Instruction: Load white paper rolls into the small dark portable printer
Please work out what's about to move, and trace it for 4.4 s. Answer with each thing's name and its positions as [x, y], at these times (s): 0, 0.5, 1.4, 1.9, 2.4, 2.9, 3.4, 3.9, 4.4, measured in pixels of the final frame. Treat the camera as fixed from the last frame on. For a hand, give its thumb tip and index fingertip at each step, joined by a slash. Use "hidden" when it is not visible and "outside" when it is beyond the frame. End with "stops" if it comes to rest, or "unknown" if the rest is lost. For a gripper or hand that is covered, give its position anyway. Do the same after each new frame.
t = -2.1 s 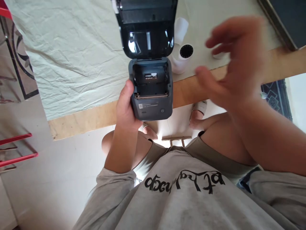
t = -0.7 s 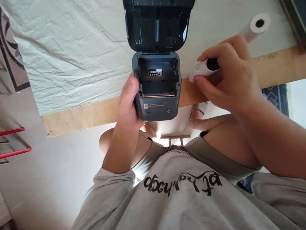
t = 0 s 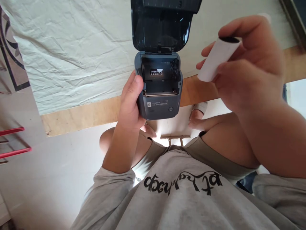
small dark portable printer: [158, 83] [158, 88] [159, 84] [162, 84] [162, 88] [163, 88] [162, 85] [164, 84] [162, 87]
thin white paper roll with wide black core: [218, 59] [169, 70] [162, 85] [167, 102] [165, 109] [165, 109] [164, 105] [165, 96] [164, 83]
left hand: [127, 69]/[154, 70] [129, 71]/[154, 73] [156, 100]/[142, 56] [161, 100]/[148, 59] [143, 82]/[155, 72] [127, 71]/[158, 76] [124, 69]/[153, 76] [141, 69]/[156, 74] [150, 77]/[160, 76]
right hand: [213, 73]/[217, 37] [168, 82]/[163, 68] [169, 105]/[172, 101] [218, 60]/[234, 0] [170, 97]/[168, 59] [173, 96]/[171, 56] [178, 99]/[170, 56] [184, 81]/[190, 43] [175, 75]/[169, 69]

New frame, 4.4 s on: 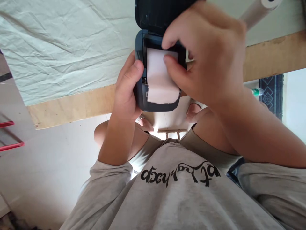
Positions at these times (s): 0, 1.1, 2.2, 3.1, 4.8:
thin white paper roll with wide black core: [162, 67] [221, 24] [195, 37] stops
thick white paper roll with narrow core: [258, 11] [258, 11] [250, 16] [205, 20] [163, 92]
left hand: [145, 57]/[157, 59] [103, 49]/[150, 52] [108, 40]/[152, 54] [106, 44]/[152, 53] [153, 101]/[127, 31]
right hand: [173, 58]/[167, 52] [197, 40]/[208, 35] [230, 41]/outside [199, 44]/outside [227, 30]/outside

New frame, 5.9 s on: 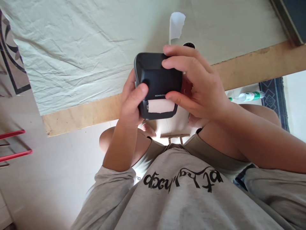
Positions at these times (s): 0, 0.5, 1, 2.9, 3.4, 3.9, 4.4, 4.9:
thin white paper roll with wide black core: [189, 46] [189, 46] [189, 46] [189, 46] [203, 64] [207, 61] [212, 56] [165, 74]
thick white paper roll with narrow core: [161, 105] [160, 104] [159, 103] hidden [259, 16] stops
left hand: [141, 83]/[154, 67] [142, 81]/[151, 73] [138, 76]/[151, 71] [143, 73]/[151, 55] [144, 73]/[149, 53] [145, 71]/[151, 55] [145, 72]/[150, 54] [144, 76]/[147, 55]
right hand: [169, 95]/[163, 67] [172, 102]/[163, 70] [170, 97]/[168, 64] unknown

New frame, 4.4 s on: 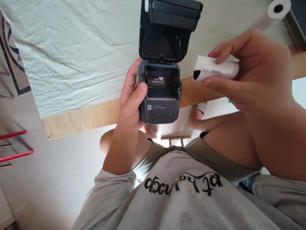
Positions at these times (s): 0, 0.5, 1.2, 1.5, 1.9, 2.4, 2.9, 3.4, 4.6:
small dark portable printer: [160, 89] [160, 95] [160, 94] [161, 95] [160, 93] [166, 74] [170, 71] [180, 76] [180, 80]
thin white paper roll with wide black core: [216, 68] [165, 86] [159, 84] [160, 86] [159, 87] [160, 74] [171, 65] [184, 80] [185, 105]
left hand: [144, 79]/[150, 60] [144, 83]/[147, 60] [142, 82]/[149, 64] [145, 81]/[150, 63] [142, 75]/[136, 54] [137, 56]/[159, 61] [165, 72]/[157, 47] [181, 95]/[163, 48] [175, 82]/[173, 69]
right hand: [201, 84]/[215, 67] [168, 92]/[178, 92] [169, 84]/[167, 83] [167, 84]/[160, 83] [169, 81]/[162, 80] [178, 85]/[174, 88] [178, 93]/[179, 93] unknown

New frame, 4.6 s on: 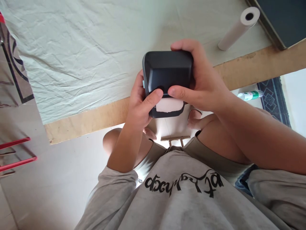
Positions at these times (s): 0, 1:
small dark portable printer: [167, 83] [160, 77]
thin white paper roll with wide black core: [169, 105] [165, 98]
left hand: [162, 85]/[161, 74] [147, 78]/[147, 70]
right hand: [167, 96]/[170, 52] [197, 83]/[202, 88]

